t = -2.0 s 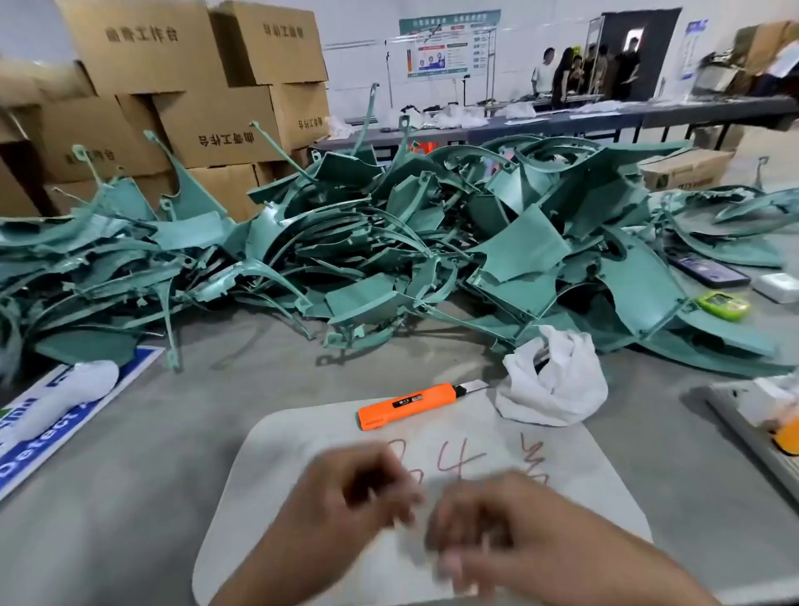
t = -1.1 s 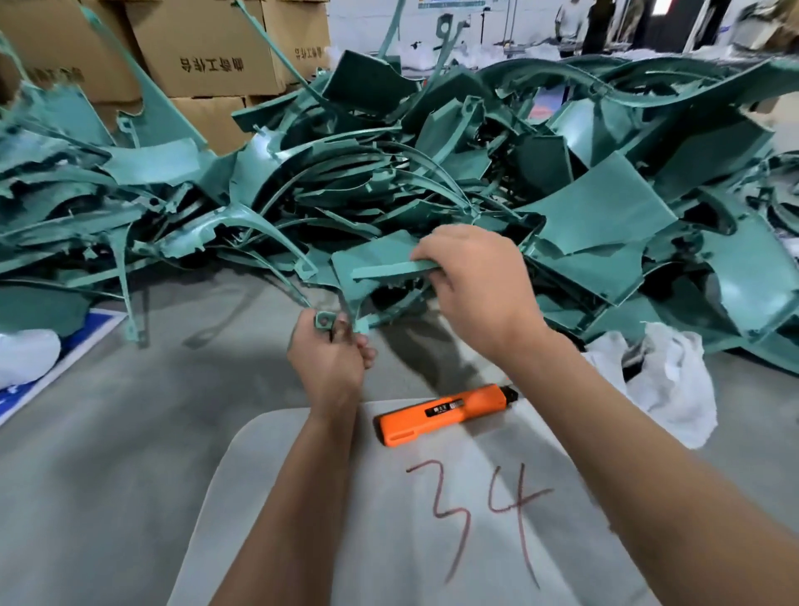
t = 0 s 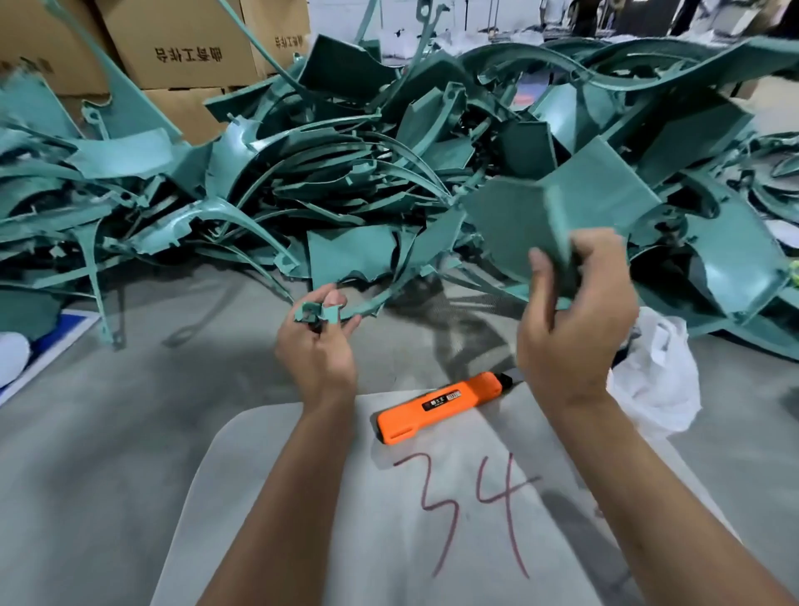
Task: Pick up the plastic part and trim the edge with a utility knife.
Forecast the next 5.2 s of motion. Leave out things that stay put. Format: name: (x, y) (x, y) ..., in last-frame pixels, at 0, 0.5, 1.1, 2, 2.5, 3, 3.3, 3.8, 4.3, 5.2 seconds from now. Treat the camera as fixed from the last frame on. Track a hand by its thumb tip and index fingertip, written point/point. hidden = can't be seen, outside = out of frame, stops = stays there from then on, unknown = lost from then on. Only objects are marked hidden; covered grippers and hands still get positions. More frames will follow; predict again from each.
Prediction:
green plastic part with long curved arm: (514, 227) (440, 302) (401, 279) (373, 292) (354, 284) (440, 290) (418, 295) (394, 297) (394, 321) (409, 308)
orange utility knife: (441, 406) (441, 406) (441, 406) (466, 322) (447, 345) (504, 354) (490, 344) (429, 344) (459, 328) (420, 353)
green plastic panel with thin arm: (352, 254) (336, 268) (345, 286) stops
left hand: (329, 301)/(332, 293) (283, 346)/(286, 325) (392, 326)/(381, 295) (325, 304)/(308, 297) (288, 308)/(294, 287) (432, 362)/(422, 342) (419, 357)/(390, 292) (384, 327)/(395, 335) (383, 328)/(403, 316) (378, 347)/(388, 356)
right hand: (552, 249)/(552, 260) (495, 323)/(478, 360) (468, 323)/(481, 316) (462, 338)/(462, 299) (431, 344)/(444, 362) (485, 304)/(465, 317) (447, 322)/(474, 351) (416, 350)/(432, 369) (441, 325)/(457, 352) (412, 352)/(414, 349)

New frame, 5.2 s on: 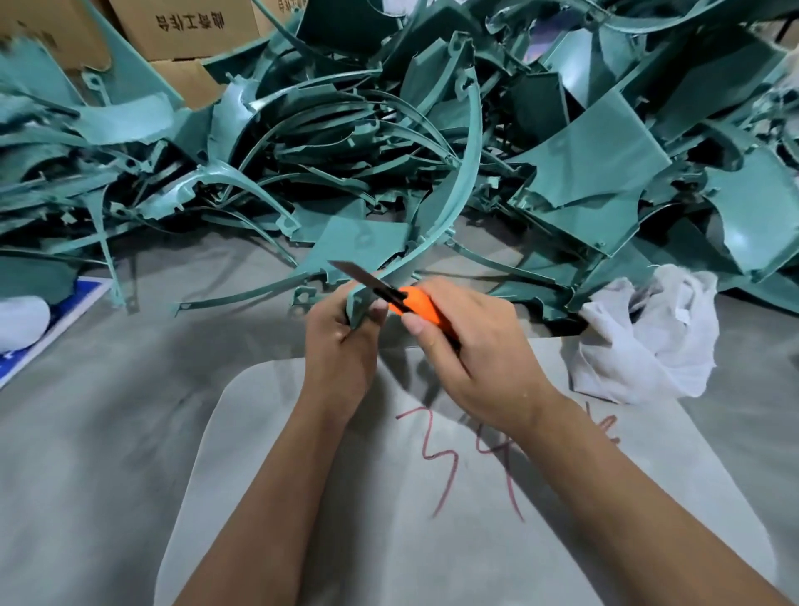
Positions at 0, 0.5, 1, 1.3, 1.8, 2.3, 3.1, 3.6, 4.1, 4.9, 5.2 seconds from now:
green plastic part with long curved arm: (406, 260) (394, 275) (353, 301) (334, 306) (312, 269) (407, 274) (391, 307) (383, 310) (384, 293) (386, 269) (390, 301)
orange utility knife: (418, 306) (483, 259) (522, 247) (544, 239) (575, 233) (491, 256) (491, 259) (491, 263) (549, 229) (508, 251) (461, 269)
left hand: (380, 307)/(390, 314) (383, 303)/(394, 275) (316, 326)/(334, 280) (299, 320)/(301, 276) (291, 322)/(279, 293) (379, 288)/(393, 311) (416, 352)/(428, 338) (407, 340)/(413, 338) unknown
right hand: (412, 306)/(415, 306) (481, 260)/(481, 277) (516, 243)/(523, 272) (540, 236)/(547, 265) (573, 229)/(571, 267) (489, 257)/(480, 253) (489, 265)/(485, 250) (490, 268)/(482, 252) (551, 240)/(550, 221) (509, 249)/(506, 274) (461, 269)/(477, 294)

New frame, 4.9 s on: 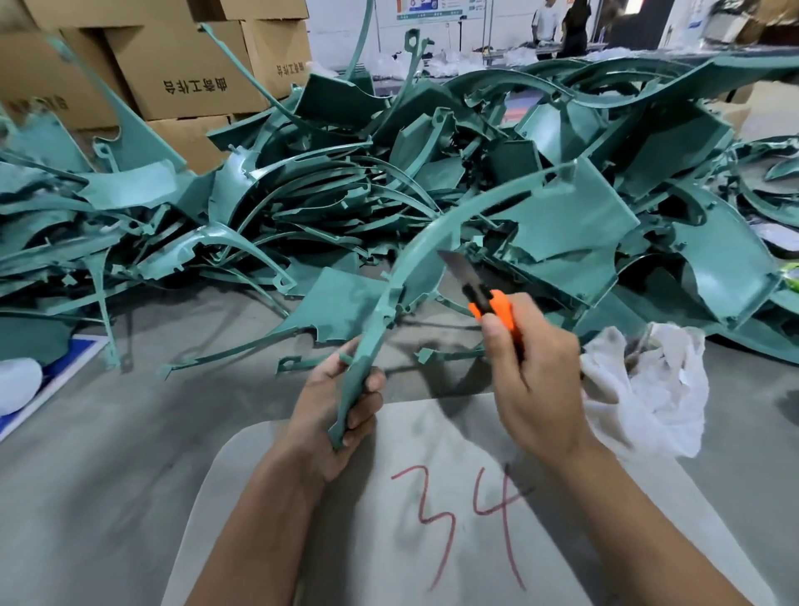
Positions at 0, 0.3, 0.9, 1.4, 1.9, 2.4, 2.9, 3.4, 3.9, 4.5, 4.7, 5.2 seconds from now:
green plastic part with long curved arm: (378, 325) (382, 359) (378, 359) (360, 344) (360, 349) (335, 339) (371, 328) (447, 289) (373, 367) (366, 396) (363, 395) (372, 395)
orange utility knife: (493, 310) (450, 328) (444, 334) (451, 331) (418, 347) (447, 320) (482, 328) (554, 321) (504, 339) (476, 367) (475, 362) (488, 344)
left hand: (360, 368)/(373, 355) (391, 369)/(409, 384) (400, 379)/(404, 399) (364, 350)/(385, 375) (362, 336)/(380, 360) (358, 350)/(361, 364) (373, 343)/(393, 344) (357, 329)/(424, 344) (344, 335)/(352, 327) (354, 343)/(367, 334) (352, 345)/(367, 336) (359, 347)/(368, 341)
right hand: (494, 308)/(492, 332) (450, 328)/(465, 352) (443, 335)/(452, 356) (451, 326)/(458, 357) (417, 345)/(423, 373) (444, 317)/(443, 347) (465, 297)/(450, 293) (516, 287)/(521, 296) (514, 286)/(480, 325) (453, 371)/(469, 388) (451, 364)/(472, 386) (463, 341)/(477, 361)

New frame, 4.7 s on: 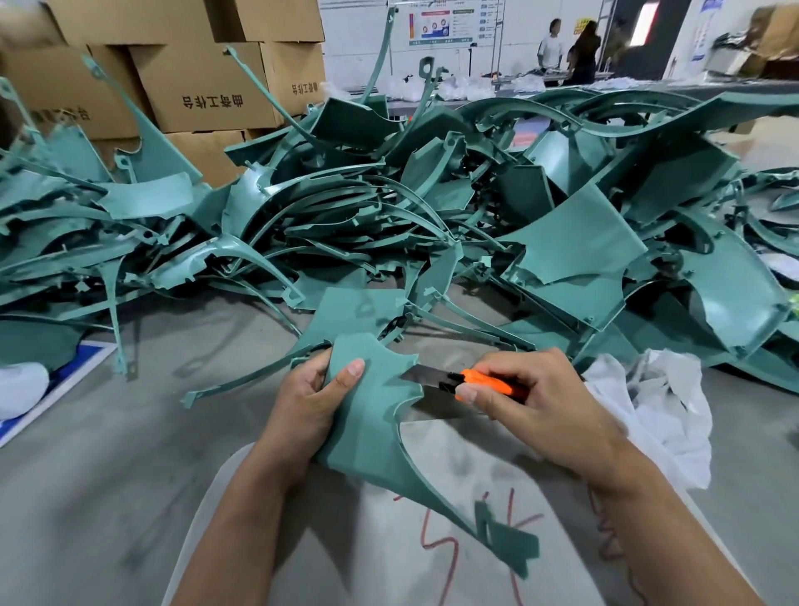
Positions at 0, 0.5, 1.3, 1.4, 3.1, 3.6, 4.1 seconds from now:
green plastic part with long curved arm: (368, 412) (377, 413) (376, 415) (376, 414) hidden hidden (394, 374)
orange utility knife: (482, 384) (496, 365) (487, 376) (486, 381) (472, 355) (495, 366) (508, 366)
right hand: (458, 385)/(478, 407) (471, 361)/(483, 383) (462, 370)/(483, 399) (460, 373)/(488, 404) (464, 351)/(471, 386) (451, 359)/(469, 367) (464, 351)/(484, 372)

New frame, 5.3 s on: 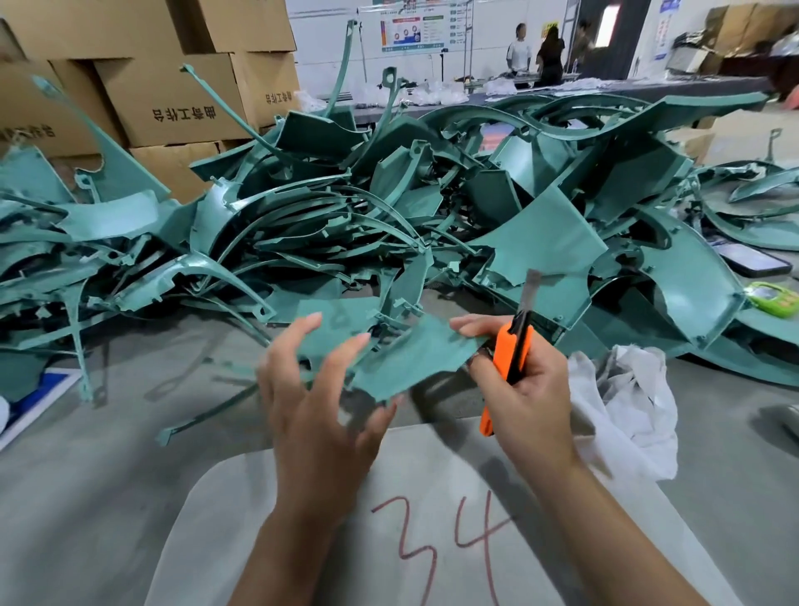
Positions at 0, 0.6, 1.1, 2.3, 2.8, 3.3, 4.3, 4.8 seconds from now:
green plastic part with long curved arm: (412, 356) (370, 347) (363, 344) hidden (348, 360) (322, 351) (313, 351) (277, 328)
orange utility knife: (509, 356) (477, 366) (443, 375) (487, 367) (458, 350) (442, 361) (397, 413) (382, 416)
left hand: (395, 391)/(355, 336) (324, 409)/(348, 340) (327, 379)/(346, 347) unknown
right hand: (474, 360)/(464, 339) (440, 355)/(457, 371) (422, 366)/(437, 393) (478, 330)/(478, 348) (449, 351)/(451, 372) (432, 363)/(436, 377) (382, 416)/(379, 421) (376, 415)/(361, 407)

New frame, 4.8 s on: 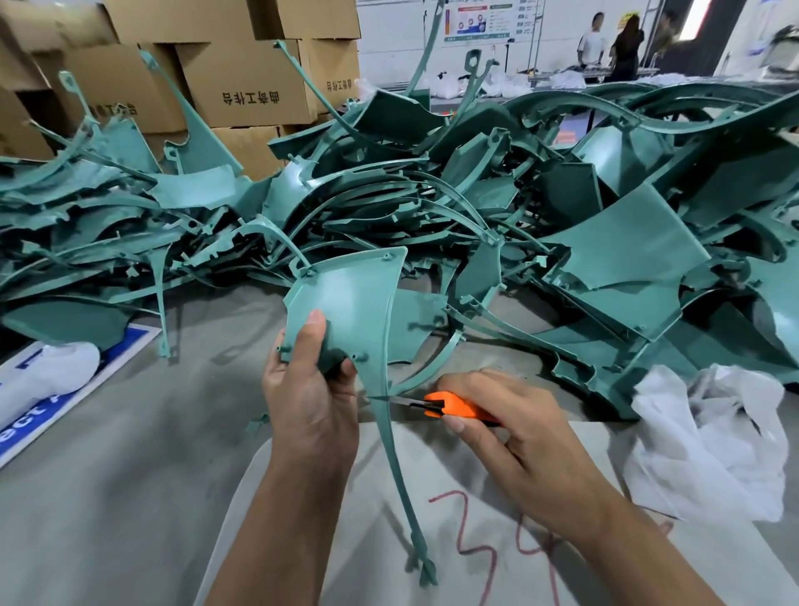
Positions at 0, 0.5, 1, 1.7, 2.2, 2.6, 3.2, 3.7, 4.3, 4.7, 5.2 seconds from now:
green plastic part with long curved arm: (350, 306) (329, 286) (313, 287) (389, 278) (354, 313) (398, 330) (376, 319) (398, 310) (437, 314) (370, 298) (390, 318)
orange utility knife: (454, 406) (463, 406) (544, 348) (603, 380) (611, 382) (501, 356) (591, 338) (547, 372) (514, 415) (491, 421) (524, 431)
crumpled white cloth: (705, 441) (705, 441) (705, 441) (705, 441) (705, 441) (705, 441) (705, 441) (705, 441) (705, 441) (705, 441) (710, 468)
left hand: (322, 314)/(316, 313) (307, 289)/(307, 296) (294, 298)/(304, 299) (303, 293)/(326, 289) (330, 311)/(329, 304) (388, 332)/(389, 322) (361, 324)/(365, 325) (391, 324)/(400, 325) (420, 335)/(422, 358) (355, 309)/(358, 326) (351, 309)/(356, 302)
right hand: (449, 405)/(432, 394) (464, 404)/(446, 389) (530, 345)/(524, 347) (590, 331)/(586, 335) (672, 302)/(610, 335) (497, 359)/(502, 384) (587, 332)/(595, 348) (547, 337)/(540, 353) (497, 356)/(489, 368) (490, 392)/(508, 407) (665, 448)/(695, 392)

